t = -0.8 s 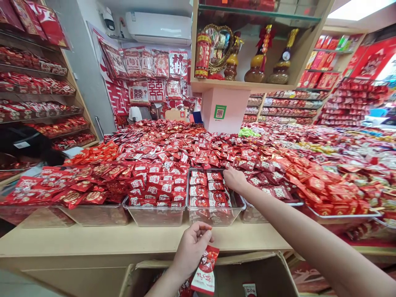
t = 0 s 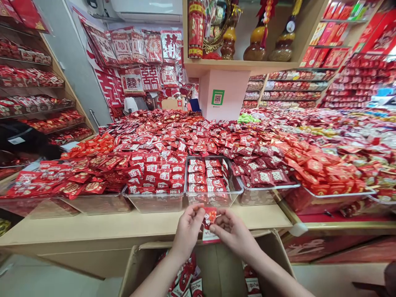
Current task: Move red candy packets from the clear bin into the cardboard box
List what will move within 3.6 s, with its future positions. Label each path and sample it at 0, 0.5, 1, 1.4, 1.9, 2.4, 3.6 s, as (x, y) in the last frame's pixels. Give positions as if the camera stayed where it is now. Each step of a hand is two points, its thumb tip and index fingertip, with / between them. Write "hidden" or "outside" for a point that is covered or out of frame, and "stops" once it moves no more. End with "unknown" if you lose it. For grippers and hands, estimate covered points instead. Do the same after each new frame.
red and white candy packet: (210, 224) (212, 219) (228, 179) (223, 161) hidden hidden hidden
left hand: (203, 210)/(204, 207) (216, 223)/(214, 211) (207, 218)/(207, 211) (210, 221)/(212, 218) (210, 224)/(213, 222) (212, 225)/(214, 223) (211, 175)/(217, 164)
right hand: (210, 227)/(212, 218) (217, 220)/(217, 214) (236, 179)/(239, 180) (225, 160)/(225, 161) (221, 164)/(220, 166) (221, 166)/(221, 164) (222, 161)/(221, 161)

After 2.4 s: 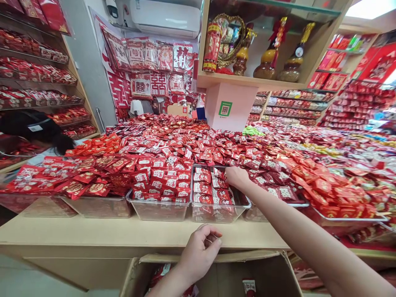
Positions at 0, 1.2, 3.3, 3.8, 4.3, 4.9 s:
left hand: (220, 239)/(223, 237) (218, 185)/(224, 173) (241, 191)/(240, 184) outside outside/(226, 282) (229, 238)/(228, 235)

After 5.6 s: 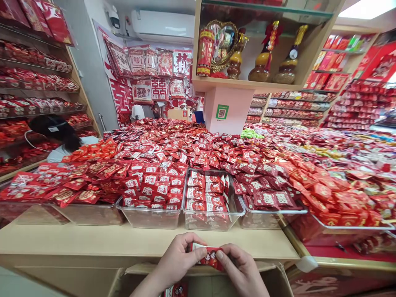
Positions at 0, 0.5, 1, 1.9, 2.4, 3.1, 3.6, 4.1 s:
red and white candy packet: (209, 256) (209, 248) (223, 181) hidden hidden hidden hidden hidden
red and white candy packet: hidden hidden hidden hidden hidden (206, 255) (206, 247) (204, 247)
left hand: (207, 249)/(207, 248) (200, 235)/(201, 235) (200, 239)/(201, 239) (201, 241)/(202, 241) (199, 240)/(199, 240) (193, 230)/(203, 240) (204, 246)/(204, 248) (206, 248)/(205, 251)
right hand: (218, 253)/(217, 263) (223, 238)/(220, 246) (225, 194)/(220, 193) (203, 263)/(201, 265) unknown

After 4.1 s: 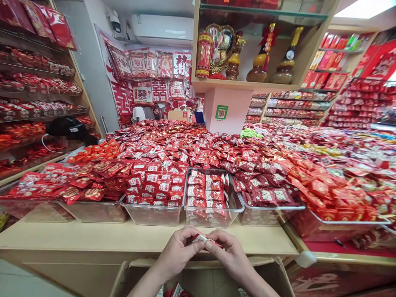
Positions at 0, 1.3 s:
left hand: (206, 241)/(206, 244) (208, 250)/(206, 227)

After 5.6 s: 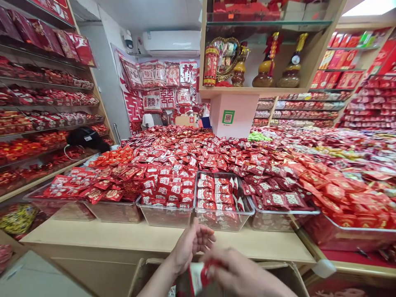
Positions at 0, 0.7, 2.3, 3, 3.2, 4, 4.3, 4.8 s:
red and white candy packet: (200, 276) (216, 244) (219, 243) hidden hidden hidden hidden hidden
left hand: (201, 224)/(212, 234) (215, 236)/(215, 229) (215, 235)/(209, 218) (211, 233)/(208, 223) (211, 232)/(207, 222) (212, 233)/(208, 224) (211, 233)/(207, 222) (212, 234)/(208, 219)
right hand: (207, 271)/(200, 273) (218, 232)/(216, 232) (217, 240)/(216, 242) (241, 198)/(239, 200) (239, 199)/(236, 201) (236, 196)/(235, 196) (240, 197)/(237, 198) (219, 239)/(216, 243)

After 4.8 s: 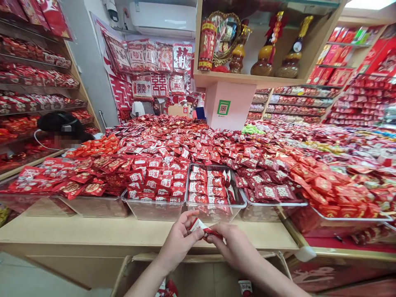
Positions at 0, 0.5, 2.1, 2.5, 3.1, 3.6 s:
red and white candy packet: (205, 230) (230, 185) hidden hidden hidden hidden
left hand: (203, 230)/(200, 214) (200, 228)/(200, 219) (204, 230)/(203, 227) (201, 226)/(203, 228) (210, 235)/(212, 232) (211, 241)/(212, 238)
right hand: (210, 234)/(207, 238) (234, 187)/(236, 186) unknown

